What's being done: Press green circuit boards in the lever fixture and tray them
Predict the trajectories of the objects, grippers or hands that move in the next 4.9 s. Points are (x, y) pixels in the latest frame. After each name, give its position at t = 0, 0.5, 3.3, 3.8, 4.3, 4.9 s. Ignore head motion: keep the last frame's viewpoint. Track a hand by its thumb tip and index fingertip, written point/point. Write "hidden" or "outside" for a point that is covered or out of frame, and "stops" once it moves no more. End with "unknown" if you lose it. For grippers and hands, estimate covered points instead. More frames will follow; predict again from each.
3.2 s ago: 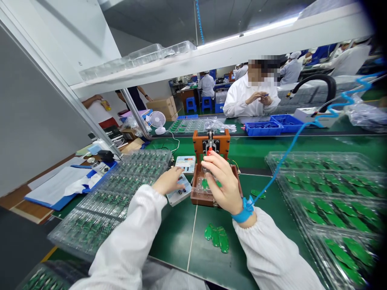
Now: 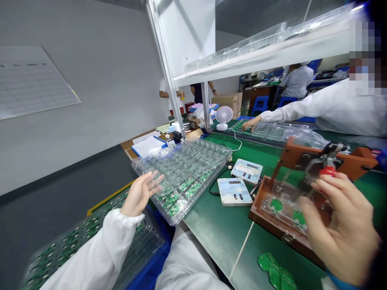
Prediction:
clear plastic tray: (183, 167) (179, 155) (41, 243) (74, 264) (107, 212) hidden
red-handled fixture lever: (328, 168) (329, 167) hidden hidden (332, 172) (369, 129)
left hand: (152, 173)/(152, 174) (154, 164)/(152, 165) (71, 278)/(70, 264) (105, 280)/(101, 273) (214, 264)/(206, 273) (276, 236)/(267, 245)

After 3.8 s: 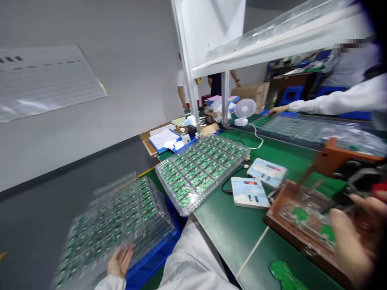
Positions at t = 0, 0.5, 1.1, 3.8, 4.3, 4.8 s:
clear plastic tray: (103, 231) (128, 195) hidden hidden hidden hidden
left hand: (126, 249)/(122, 243) (221, 259)/(213, 265) (295, 248)/(284, 255) unknown

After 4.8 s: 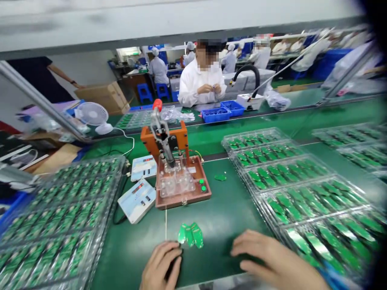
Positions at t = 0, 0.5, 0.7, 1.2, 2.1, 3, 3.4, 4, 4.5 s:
red-handled fixture lever: (157, 111) (157, 111) (157, 111) (157, 111) (157, 111) (143, 159) (152, 157) (156, 157) (156, 156)
green circuit board: (182, 234) (182, 236) (172, 237) (169, 189) (164, 192) stops
green circuit board: (198, 237) (199, 240) (200, 239) (184, 187) (172, 194) (172, 194) (172, 194) hidden hidden
right hand: (242, 260)/(232, 256) (198, 253)/(194, 237) (200, 248)/(197, 234) (184, 190)/(182, 181) (192, 134)/(190, 125) (166, 179)/(142, 172) (168, 182)/(150, 173) stops

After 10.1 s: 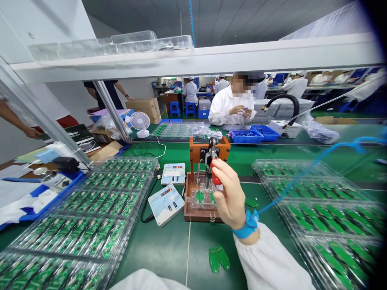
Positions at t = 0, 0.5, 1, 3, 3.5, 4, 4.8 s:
red-handled fixture lever: (215, 171) (216, 120) (212, 125) stops
green circuit board: (214, 261) (214, 261) (214, 261) (214, 261) (214, 261) (214, 261) (205, 236)
green circuit board: (223, 258) (223, 258) (223, 258) (223, 258) (223, 258) (223, 258) (229, 237)
right hand: (218, 193)/(214, 170) (219, 99)/(204, 101) (228, 184)/(223, 177) (314, 160)/(317, 158) (316, 157)/(316, 156) unknown

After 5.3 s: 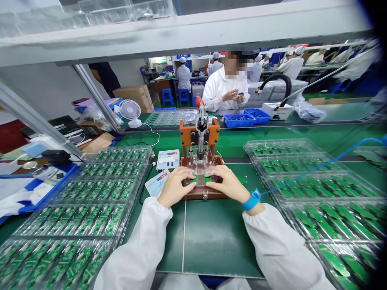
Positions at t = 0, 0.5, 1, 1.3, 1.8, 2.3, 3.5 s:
red-handled fixture lever: (200, 106) (200, 106) (201, 98) (192, 134) (200, 141) (203, 141) (205, 141)
left hand: (194, 183)/(196, 179) (193, 184)/(195, 178) (211, 210)/(217, 208) (212, 209)/(218, 208) (213, 209)/(218, 209) (188, 190)/(187, 189) (164, 192)/(167, 165)
right hand: (206, 184)/(205, 178) (212, 177)/(210, 172) (201, 67)/(192, 87) (202, 128)/(187, 111) (202, 164)/(195, 156) (210, 163)/(200, 158) (208, 163)/(198, 161)

